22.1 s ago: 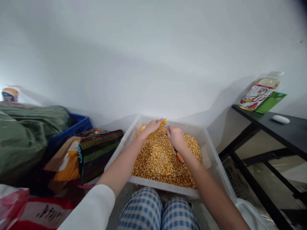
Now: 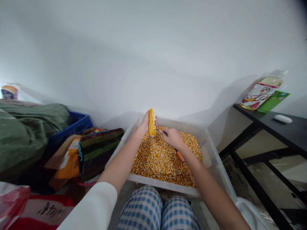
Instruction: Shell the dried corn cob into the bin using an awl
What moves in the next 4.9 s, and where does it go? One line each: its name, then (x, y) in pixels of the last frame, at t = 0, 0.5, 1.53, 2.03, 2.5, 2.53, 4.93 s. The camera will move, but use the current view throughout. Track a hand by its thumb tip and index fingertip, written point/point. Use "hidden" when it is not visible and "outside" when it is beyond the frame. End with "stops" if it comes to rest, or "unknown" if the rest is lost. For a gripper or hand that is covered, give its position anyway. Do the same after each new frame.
green-handled awl: (164, 132) (163, 132) (162, 136) (164, 130) (162, 134) (162, 134) (167, 127)
left hand: (149, 111)/(156, 117) (149, 111)/(156, 118) (154, 114)/(159, 120) (144, 113)/(153, 118) unknown
right hand: (161, 131)/(162, 136) (161, 132)/(162, 136) (160, 136)/(161, 139) (162, 130)/(162, 135) (159, 133)/(161, 137) (159, 133)/(161, 137) (160, 128)/(162, 127)

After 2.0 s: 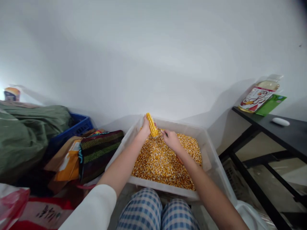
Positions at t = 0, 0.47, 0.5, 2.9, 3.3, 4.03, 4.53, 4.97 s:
right hand: (162, 132)/(163, 137) (160, 135)/(161, 139) (160, 135)/(161, 139) (160, 130)/(162, 129) (162, 127)/(165, 132) (161, 130)/(162, 133) stops

